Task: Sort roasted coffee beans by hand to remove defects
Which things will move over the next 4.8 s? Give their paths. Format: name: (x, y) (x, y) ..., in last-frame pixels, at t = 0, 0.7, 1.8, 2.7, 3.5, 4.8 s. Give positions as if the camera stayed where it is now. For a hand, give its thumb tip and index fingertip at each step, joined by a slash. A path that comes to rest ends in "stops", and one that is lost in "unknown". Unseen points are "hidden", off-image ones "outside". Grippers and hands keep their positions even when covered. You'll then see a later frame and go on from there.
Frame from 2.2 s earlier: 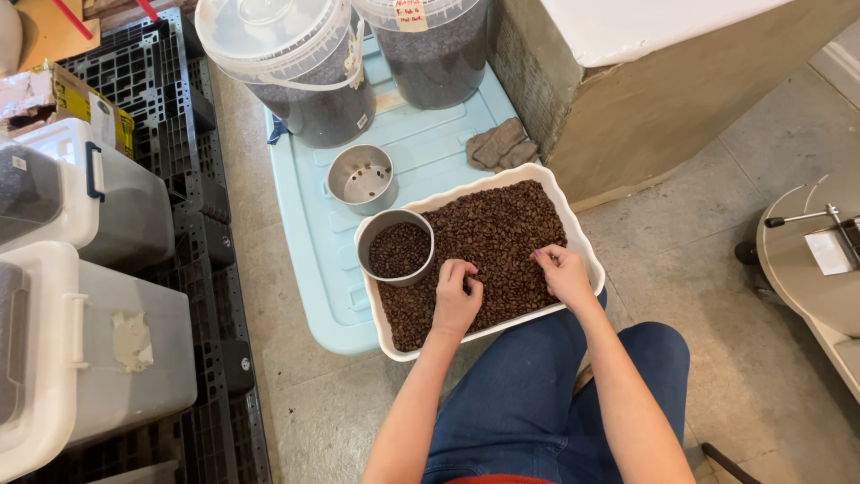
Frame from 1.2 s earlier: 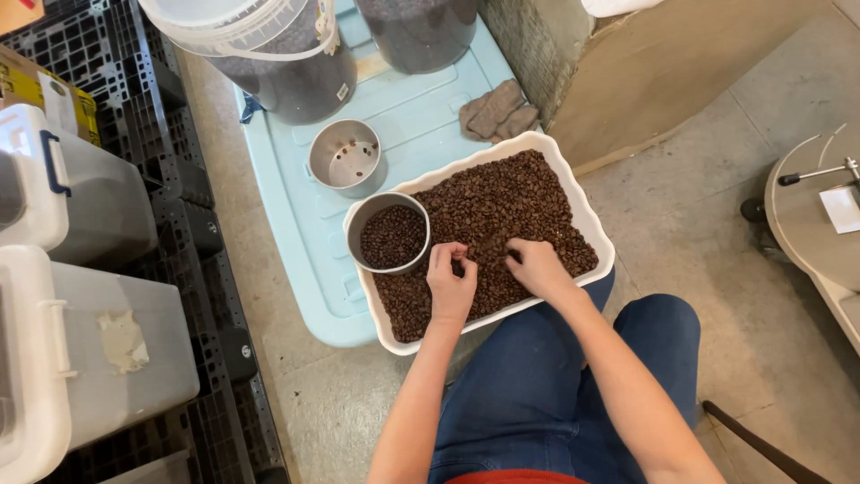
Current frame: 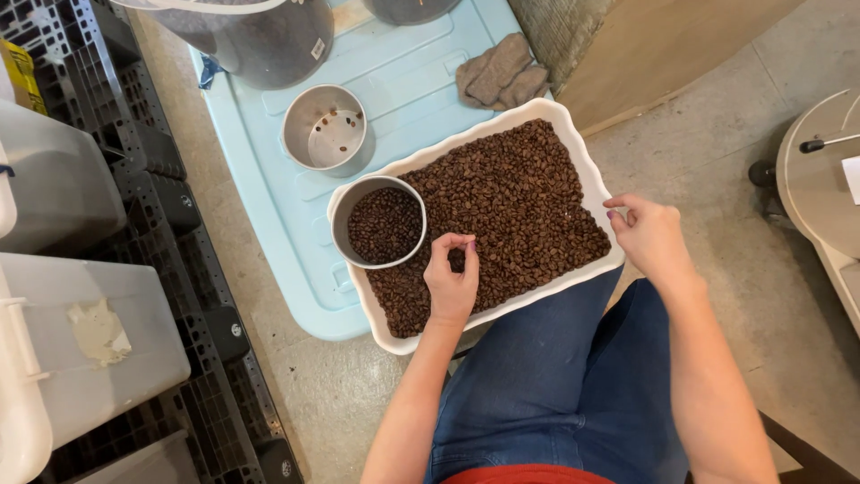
small bunch of roasted coffee beans: hidden hidden hidden (556, 230) (513, 219) (486, 227)
right hand: (616, 221)/(608, 211) (580, 213)/(577, 212) (549, 234)/(542, 218) (563, 241)/(560, 232) (518, 224)/(510, 216) (494, 231)/(484, 224)

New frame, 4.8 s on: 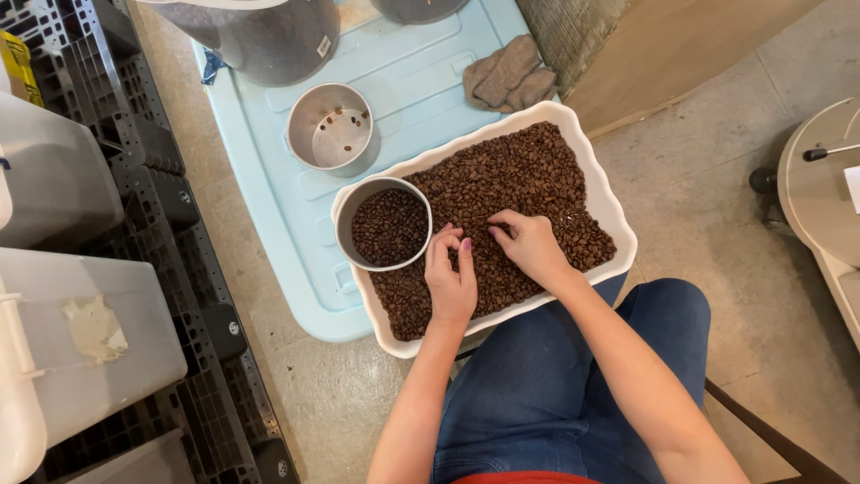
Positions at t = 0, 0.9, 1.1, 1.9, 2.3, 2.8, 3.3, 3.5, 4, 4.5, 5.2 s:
small bunch of roasted coffee beans: (492, 226) (381, 242) hidden hidden hidden hidden hidden hidden hidden hidden hidden
left hand: (465, 239)/(462, 251) (474, 244)/(465, 245) (468, 246)/(463, 251) (478, 254)/(474, 248) (475, 254)/(476, 252) (466, 256)/(474, 245) (465, 249)/(474, 242) (462, 247)/(472, 239) (471, 248)/(476, 236) (480, 258)/(485, 241) (479, 260)/(488, 246)
right hand: (499, 230)/(490, 223) (388, 242)/(378, 241) (365, 256)/(357, 223) (483, 251)/(480, 250) (486, 249)/(488, 247) (517, 236)/(507, 236) (512, 238)/(496, 222) (504, 244)/(486, 232) (530, 219)/(522, 208) (518, 227)/(516, 226) (517, 229)/(515, 228)

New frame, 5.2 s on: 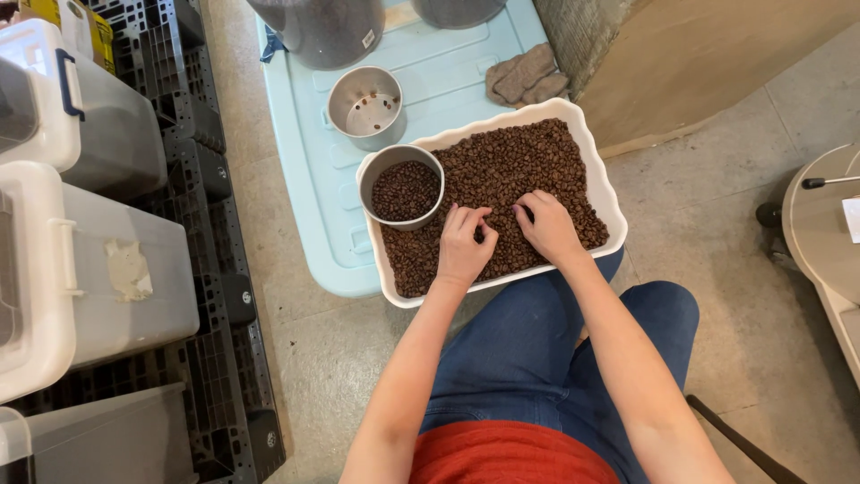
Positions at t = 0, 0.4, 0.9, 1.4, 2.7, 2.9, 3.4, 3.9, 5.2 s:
small bunch of roasted coffee beans: hidden hidden hidden hidden hidden (546, 150) (522, 150) (513, 157) hidden
left hand: (481, 225)/(490, 212) (485, 223)/(494, 219) (487, 220)/(495, 219) (491, 218)/(495, 216) (485, 210)/(487, 209) (485, 211)/(487, 210) (486, 211)/(488, 210) (486, 212)/(487, 210) (469, 200)/(477, 188)
right hand: (519, 207)/(518, 208) (520, 207)/(519, 208) (520, 208)/(521, 208) (522, 208)/(518, 207) (547, 156)/(548, 155) (550, 152)/(549, 158) (531, 155)/(522, 151) (519, 159)/(515, 158) (491, 229)/(477, 218)

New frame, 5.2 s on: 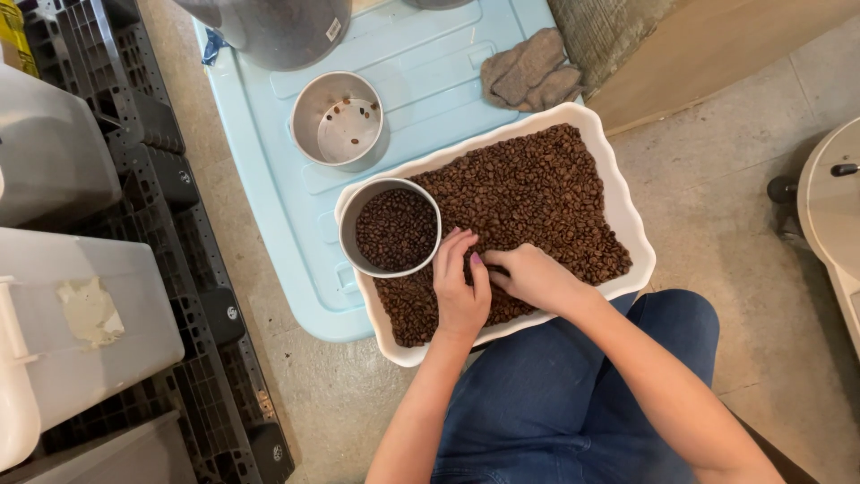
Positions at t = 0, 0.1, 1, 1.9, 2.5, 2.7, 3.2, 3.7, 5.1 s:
small bunch of roasted coffee beans: hidden hidden (549, 233) (551, 217) (532, 253) (516, 262) (518, 260) (535, 269) (565, 244)
right hand: (497, 276)/(479, 258) (510, 275)/(498, 259) (558, 240)/(549, 233) (558, 216)/(548, 222) (548, 260)/(533, 255) (528, 268)/(513, 259) (528, 260)/(526, 257) (550, 267)/(535, 278) (578, 250)/(567, 244)

